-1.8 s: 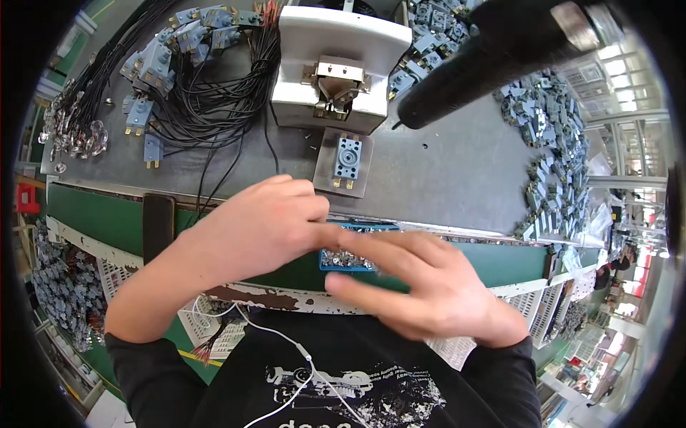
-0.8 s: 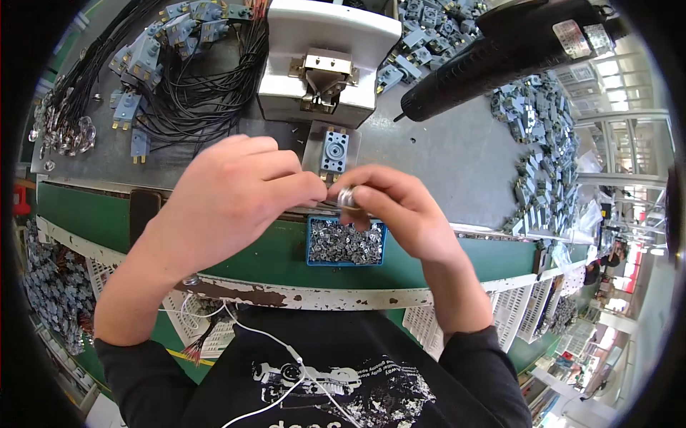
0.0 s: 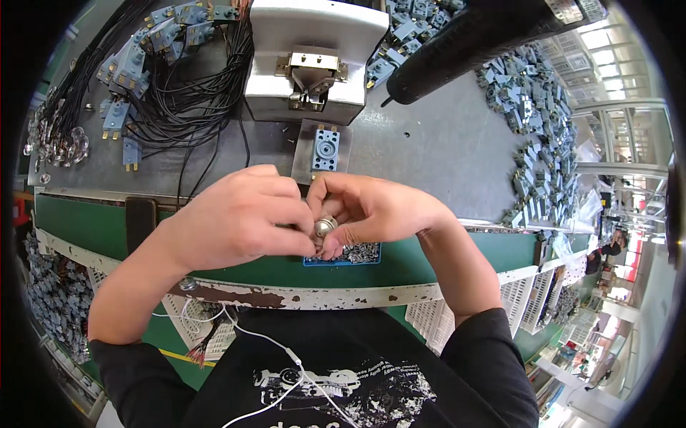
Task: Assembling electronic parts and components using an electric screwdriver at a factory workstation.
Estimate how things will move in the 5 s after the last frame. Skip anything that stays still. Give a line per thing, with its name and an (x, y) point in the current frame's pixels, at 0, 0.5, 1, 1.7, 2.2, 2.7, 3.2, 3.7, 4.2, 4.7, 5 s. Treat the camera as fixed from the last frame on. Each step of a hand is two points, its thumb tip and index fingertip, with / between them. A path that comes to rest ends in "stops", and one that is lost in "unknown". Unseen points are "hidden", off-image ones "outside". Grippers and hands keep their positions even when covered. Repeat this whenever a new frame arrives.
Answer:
black electric screwdriver: (482, 37) (482, 37) (483, 40) (475, 36) outside (361, 2) (463, 45) (446, 42) (442, 40) (446, 51) (436, 62)
round metal capsule on black wire: (326, 227) (326, 152) (322, 153) (325, 154) stops
left hand: (288, 250)/(307, 246) (308, 167)/(313, 153) (312, 168)/(310, 153) (309, 171)/(320, 153) (308, 171)/(319, 152) (307, 173)/(321, 154) (310, 172)/(316, 156) (312, 171)/(313, 156) (312, 171)/(313, 158) (313, 176)/(315, 158) (307, 167)/(315, 151)
right hand: (326, 245)/(304, 219) (559, 89)/(583, 57) outside outside outside outside (343, 6)/outside (359, 7)/outside (339, 8)/(353, 2) (320, 31)/(337, 17) outside

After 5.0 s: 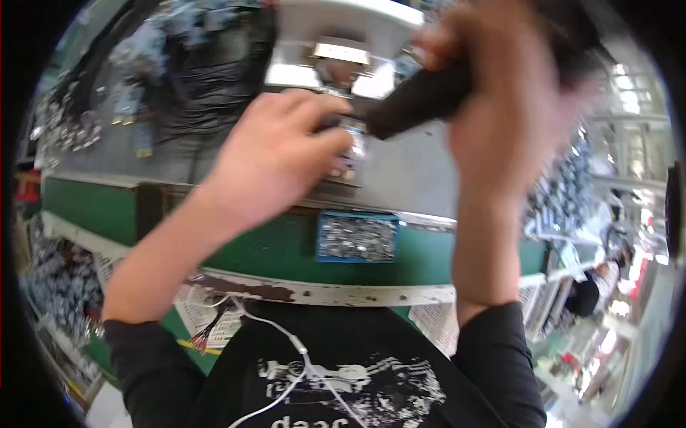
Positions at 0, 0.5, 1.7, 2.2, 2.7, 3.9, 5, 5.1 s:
black electric screwdriver: (477, 73) (532, 123) (552, 109) (539, 123) (535, 137) (536, 141) (509, 104) (538, 141)
blue-grey switch housing: (347, 152) (347, 152) (347, 152) (347, 152) (347, 152) (347, 152) (361, 163) (362, 164)
left hand: (340, 165)/(351, 150) (371, 247)/(373, 243) (346, 171)/(344, 168) (349, 172)/(351, 149) (349, 173)/(356, 145) (350, 175)/(358, 149) (350, 177)/(361, 142) (345, 182)/(360, 151)
right hand: (456, 6)/(452, 0) (538, 79)/(524, 62) (543, 49)/(512, 25) (489, 76)/(503, 36) (467, 92)/(516, 58) (567, 75)/(573, 39) (489, 24)/outside (529, 49)/(543, 3)

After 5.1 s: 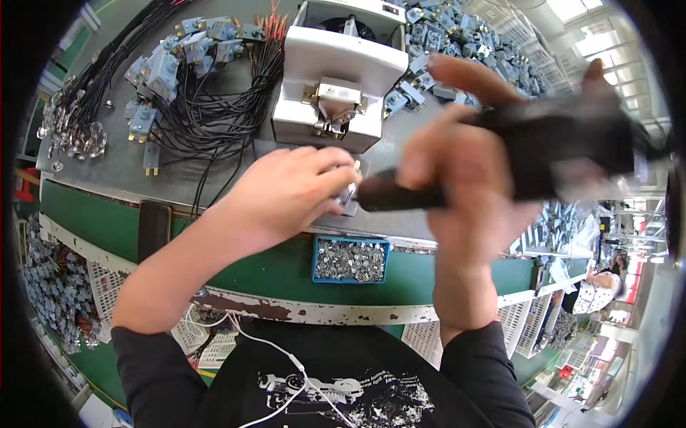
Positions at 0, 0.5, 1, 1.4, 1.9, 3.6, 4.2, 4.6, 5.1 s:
black electric screwdriver: (509, 158) (502, 37) stops
blue-grey switch housing: (348, 187) outside hidden hidden hidden hidden hidden hidden hidden
blue-grey switch housing: hidden (450, 91) (429, 183) (375, 195) (348, 178) (344, 174) stops
round metal capsule on black wire: hidden (206, 292) (199, 290) (230, 327) (319, 303) (359, 233) (343, 227) (334, 231) (330, 218)
square metal fixture block: (346, 193) (346, 193) (346, 193) (346, 193) (346, 193) (346, 193) (346, 193) (346, 193) (339, 177)
left hand: (332, 205)/(346, 175) (189, 28)/(189, 4) (193, 244)/(178, 233) (205, 256)/(217, 235) (298, 256)/(302, 239) (303, 223)/(325, 224) (298, 241)/(314, 240) (294, 247)/(314, 248) (305, 236)/(316, 216)
right hand: (495, 80)/(514, 31) (457, 97)/(463, 72) (431, 195)/(441, 168) (377, 210)/(368, 174) (335, 200)/(347, 163) (356, 252)/(343, 215) (346, 242)/(329, 223) (332, 240)/(324, 226) (352, 214)/(363, 156)

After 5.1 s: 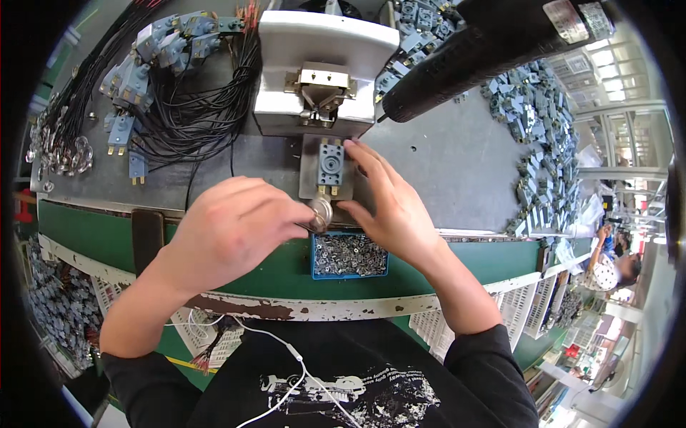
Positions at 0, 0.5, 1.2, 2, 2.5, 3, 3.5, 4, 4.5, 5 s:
black electric screwdriver: (493, 51) (493, 51) (473, 23) (472, 52) (448, 41) (434, 49) (477, 74) outside (489, 57) (525, 149)
round metal capsule on black wire: (319, 214) (329, 168) stops
left hand: (297, 235)/(305, 213) (315, 181)/(317, 167) (314, 180)/(318, 168) (316, 181)/(323, 169) (314, 179)/(321, 167) (313, 183)/(320, 170) (328, 241)/(333, 230) (330, 269)/(332, 264) (326, 235)/(335, 228) (318, 189)/(319, 180)
right hand: (345, 206)/(352, 145) (584, 118)/(626, 99) outside outside (342, 22)/outside (359, 24)/outside (489, 38)/(550, 15) outside (454, 9)/outside (520, 98)/(491, 70)

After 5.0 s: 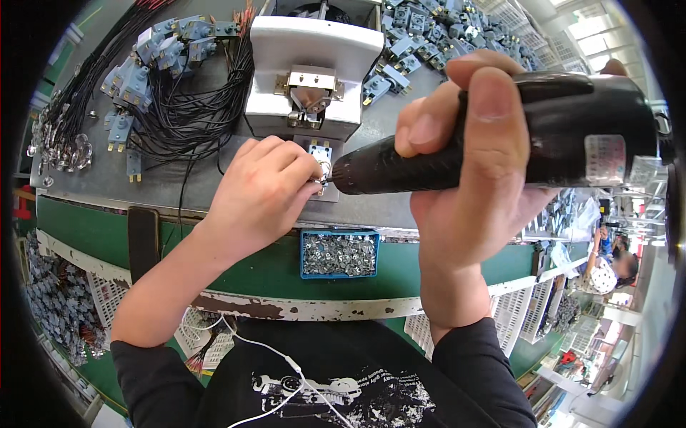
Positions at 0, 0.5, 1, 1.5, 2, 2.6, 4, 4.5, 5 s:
black electric screwdriver: (504, 139) (471, 120) (452, 105) (504, 149) (450, 16) stops
blue-grey switch housing: (319, 165) (319, 165) (319, 165) (314, 182) (187, 33) hidden hidden hidden hidden
blue-grey switch housing: hidden hidden hidden hidden hidden (422, 173) (317, 164) stops
round metal capsule on black wire: (323, 169) (321, 176) (318, 182) (316, 189) hidden hidden hidden hidden hidden
round metal capsule on black wire: (178, 263) (178, 263) (178, 263) (178, 263) (178, 263) hidden (360, 212) (344, 192) (360, 189)
left hand: (309, 188)/(309, 180) (312, 187)/(315, 164) (314, 189)/(322, 159) (311, 206)/(325, 175) (167, 46)/(172, 24) (190, 249)/(173, 242) (281, 220)/(300, 207) (275, 210)/(281, 200) (304, 215)/(314, 201)
right hand: (489, 83)/(466, 61) (397, 67)/(414, 9) (388, 45)/(376, 1) (535, 78)/(479, 19) (466, 71)/(479, 58) (419, 203)/(423, 141) (352, 230)/(330, 209) (344, 197)/(326, 171) (385, 185)/(365, 157)

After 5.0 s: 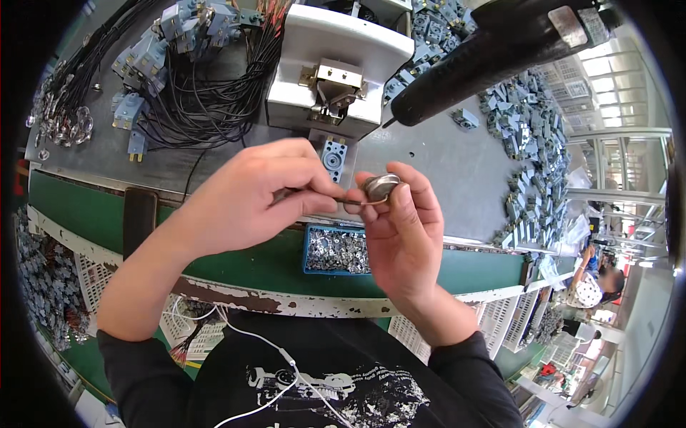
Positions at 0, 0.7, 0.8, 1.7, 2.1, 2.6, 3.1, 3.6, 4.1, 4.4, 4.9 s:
black electric screwdriver: (498, 56) (498, 56) (498, 56) (498, 56) (522, 73) (438, 22) (497, 59) (460, 56) (464, 68) (454, 57) (435, 88)
round metal capsule on black wire: (381, 187) (350, 215) (337, 220) (331, 162) (333, 161) (334, 161) (335, 160) (335, 161) (337, 163) (336, 160) (330, 162)
left hand: (319, 208)/(331, 195) (309, 220)/(325, 223) (302, 235)/(318, 239) (310, 179)/(321, 161) (322, 180)/(320, 166) (326, 180)/(319, 167) (327, 188)/(324, 165) (325, 185)/(324, 164) (324, 183)/(321, 163) (324, 180)/(322, 161) (320, 177)/(324, 158)
right hand: (402, 186)/(384, 156) (356, 209)/(342, 191) (335, 223)/(324, 217) (488, 161)/(542, 130) (448, 6)/outside outside (438, 6)/outside (390, 22)/(409, 16) (387, 35)/(392, 29) (354, 37)/(373, 20) (368, 35)/(427, 10)

